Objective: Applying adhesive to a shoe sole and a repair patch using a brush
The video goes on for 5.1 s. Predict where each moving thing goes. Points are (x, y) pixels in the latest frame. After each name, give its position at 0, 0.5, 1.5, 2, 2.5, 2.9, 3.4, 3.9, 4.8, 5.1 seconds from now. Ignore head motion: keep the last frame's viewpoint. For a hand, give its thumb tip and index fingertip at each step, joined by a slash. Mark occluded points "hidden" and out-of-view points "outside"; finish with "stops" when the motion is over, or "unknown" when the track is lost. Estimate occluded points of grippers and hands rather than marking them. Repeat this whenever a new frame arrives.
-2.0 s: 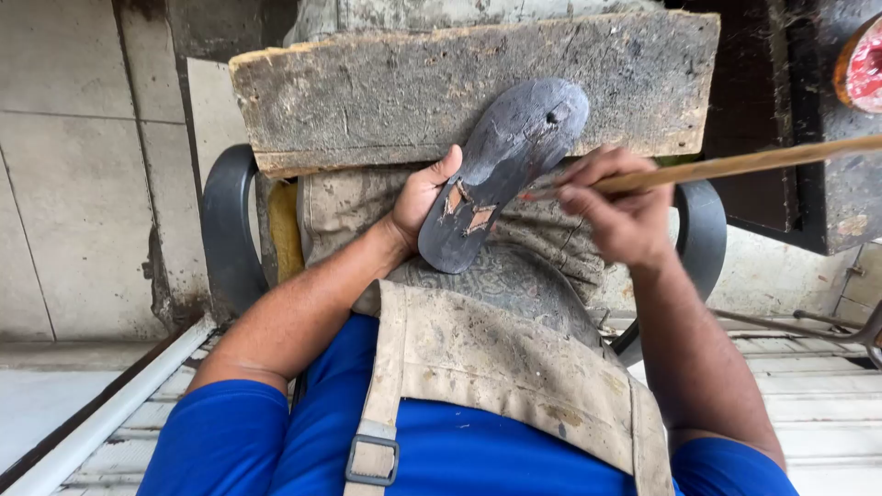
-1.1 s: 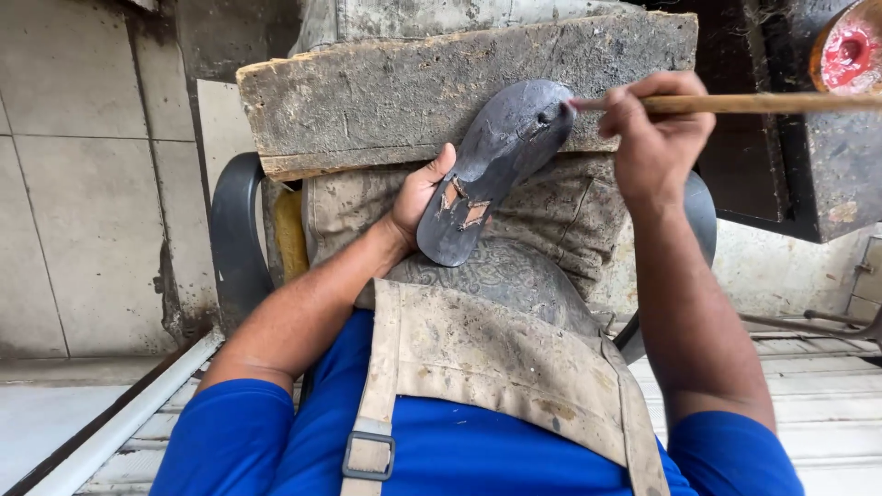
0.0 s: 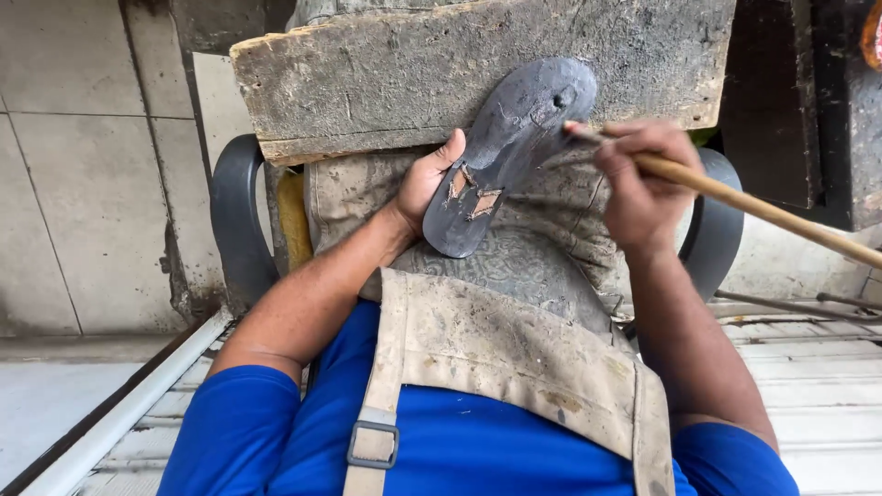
long wooden-handled brush: (724, 193) (743, 183) (740, 25) (715, 125) (702, 201) (743, 145) (755, 81) (717, 177) (705, 248) (710, 230)
left hand: (464, 132)/(511, 151) (456, 145)/(500, 151) (460, 135)/(515, 155) (465, 132)/(512, 151) (461, 133)/(508, 150) (461, 133)/(515, 154) (461, 133)/(513, 150) (462, 130)/(509, 147) (449, 150)/(493, 160) (451, 134)/(498, 145)
right hand: (603, 138)/(620, 157) (629, 121)/(639, 141) (570, 27)/(605, 21) (580, 143)/(597, 152) (546, 204)/(565, 209) (614, 72)/(629, 87) (619, 41)/(650, 46) (605, 152)/(630, 162) (545, 207)/(557, 221) (538, 203)/(558, 211)

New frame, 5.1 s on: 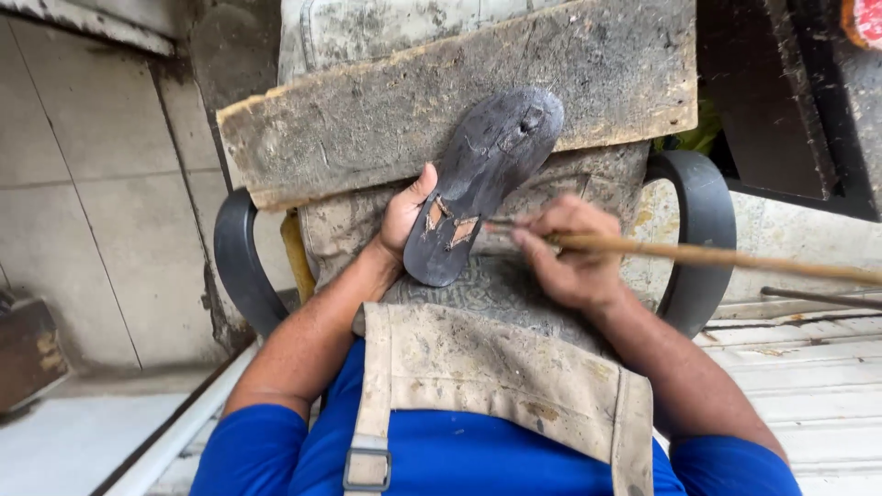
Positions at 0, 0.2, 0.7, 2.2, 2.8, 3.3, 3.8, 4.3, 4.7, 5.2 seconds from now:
dark sandal with worn sole: (482, 179) (483, 184) (520, 139) (520, 139) (520, 139) (520, 139) (520, 139) (494, 174) (495, 172) (504, 175)
long wooden-handled brush: (684, 252) (764, 259) outside outside outside outside (781, 105) (624, 132) (626, 132) (615, 135)
left hand: (431, 174)/(477, 179) (434, 183)/(484, 182) (552, 187)/(535, 109) (837, 77)/outside (853, 68)/outside (837, 95)/outside (468, 137)/(457, 130) (405, 222)/(441, 206) (418, 187)/(469, 201) (442, 175)/(485, 204)
right hand: (510, 236)/(531, 242) (625, 116)/(642, 132) outside outside outside unknown

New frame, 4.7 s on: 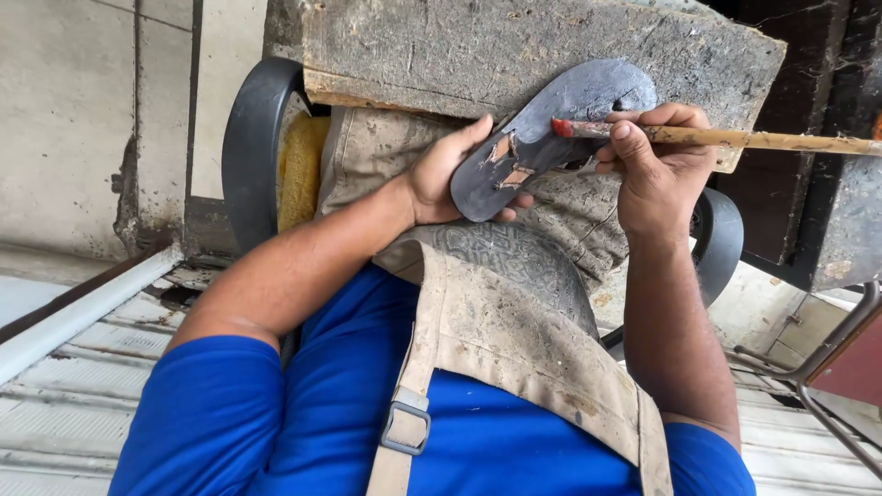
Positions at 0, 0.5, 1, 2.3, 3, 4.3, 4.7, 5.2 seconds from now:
dark sandal with worn sole: (546, 138) (548, 144) (553, 146) (558, 144) stops
long wooden-handled brush: (724, 138) (714, 137) (687, 207) (726, 225) (702, 226) (700, 246) (721, 210) (700, 250)
left hand: (491, 122)/(530, 156) (509, 120)/(544, 164) (513, 124)/(550, 164) (524, 129)/(546, 159) (517, 123)/(551, 153) (539, 119)/(556, 157) (527, 125)/(525, 168) (532, 116)/(534, 157)
right hand: (624, 121)/(649, 123) (624, 127)/(654, 126) (574, 192)/(596, 193) (608, 166)/(637, 184) (600, 201)/(631, 206) (593, 184)/(618, 203) (601, 142)/(613, 164) (591, 213)/(610, 223)

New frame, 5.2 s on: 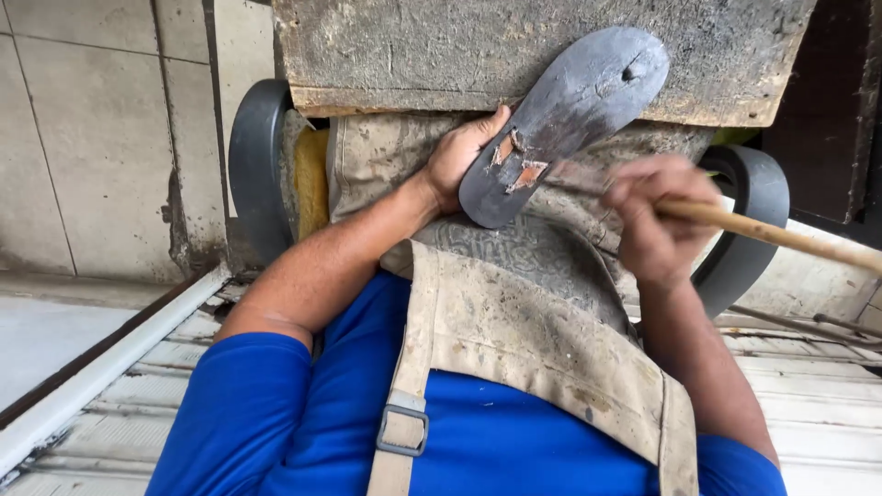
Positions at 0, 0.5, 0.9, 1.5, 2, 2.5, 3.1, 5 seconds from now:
dark sandal with worn sole: (560, 124) (559, 124) (557, 125) (594, 49) stops
long wooden-handled brush: (724, 219) (724, 230) (770, 215) outside outside outside outside (842, 154)
left hand: (520, 95)/(527, 138) (504, 108)/(543, 134) (503, 108)/(545, 130) (530, 101)/(506, 55) outside outside outside (494, 116)/(477, 137)
right hand: (597, 190)/(620, 199) (601, 203)/(606, 214) (650, 161)/(663, 183) outside outside outside outside outside

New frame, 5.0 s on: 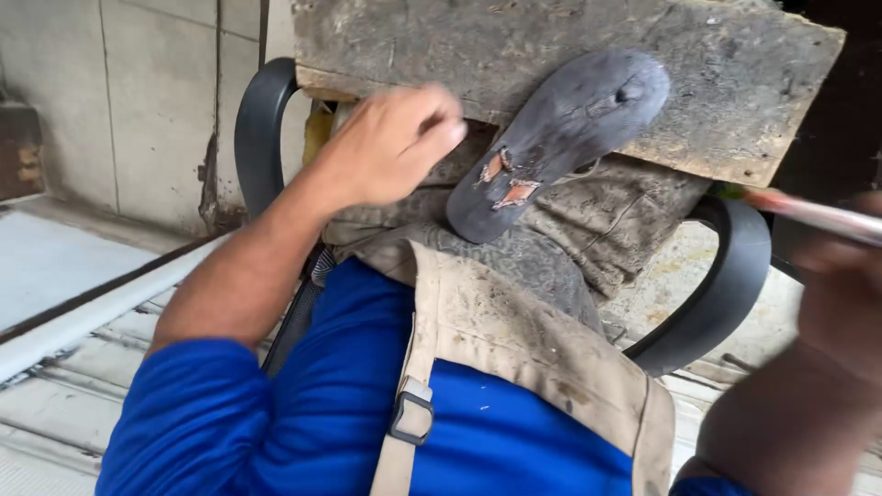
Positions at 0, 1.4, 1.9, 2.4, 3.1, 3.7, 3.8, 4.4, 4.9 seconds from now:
dark sandal with worn sole: (554, 141) (548, 159) (537, 179) stops
long wooden-handled brush: (827, 216) (829, 150) (793, 155) (781, 164) (751, 206) (751, 257) (763, 238) (704, 284) (762, 223)
left hand: (457, 123)/(444, 141) (527, 91)/(573, 124) (525, 134)/(559, 156) (537, 124)/(563, 147) (535, 127)/(556, 155) (548, 118)/(566, 151) (531, 133)/(553, 157) (530, 134)/(553, 153) (521, 136)/(552, 161)
right hand: (868, 248)/outside (660, 107)/(713, 117) (643, 123)/(669, 121) (627, 143)/(655, 149) (609, 182)/(630, 201) (609, 184)/(624, 205) (647, 189)/(669, 208) (578, 175)/(577, 202) (663, 110)/(673, 126)

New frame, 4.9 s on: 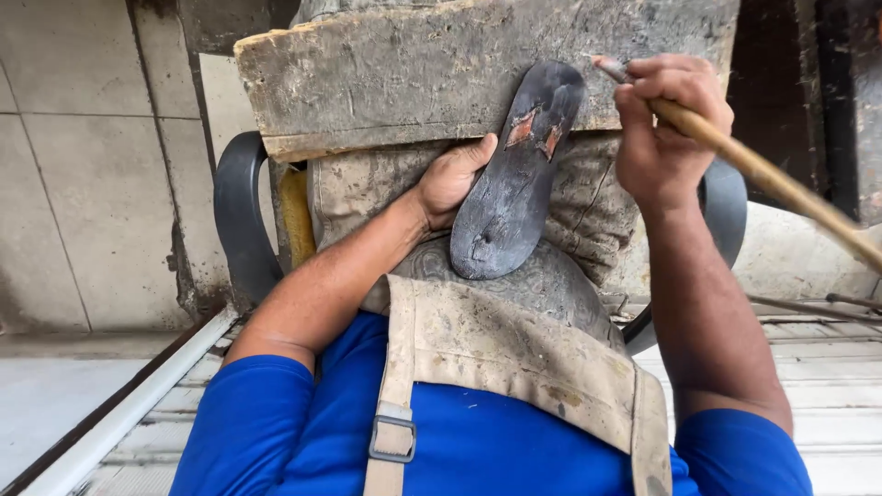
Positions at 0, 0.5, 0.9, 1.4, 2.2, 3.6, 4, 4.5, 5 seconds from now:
dark sandal with worn sole: (515, 174) (520, 170) (519, 172) (582, 70) stops
long wooden-handled brush: (741, 158) (686, 205) (694, 217) outside outside outside outside outside outside
left hand: (493, 140)/(527, 156) (499, 138)/(526, 150) (503, 130)/(530, 152) (475, 171)/(457, 121) outside outside (877, 80)/outside (875, 85)/outside outside
right hand: (621, 83)/(635, 94) (576, 186)/(599, 188) (559, 119)/(564, 134) outside outside outside outside outside outside

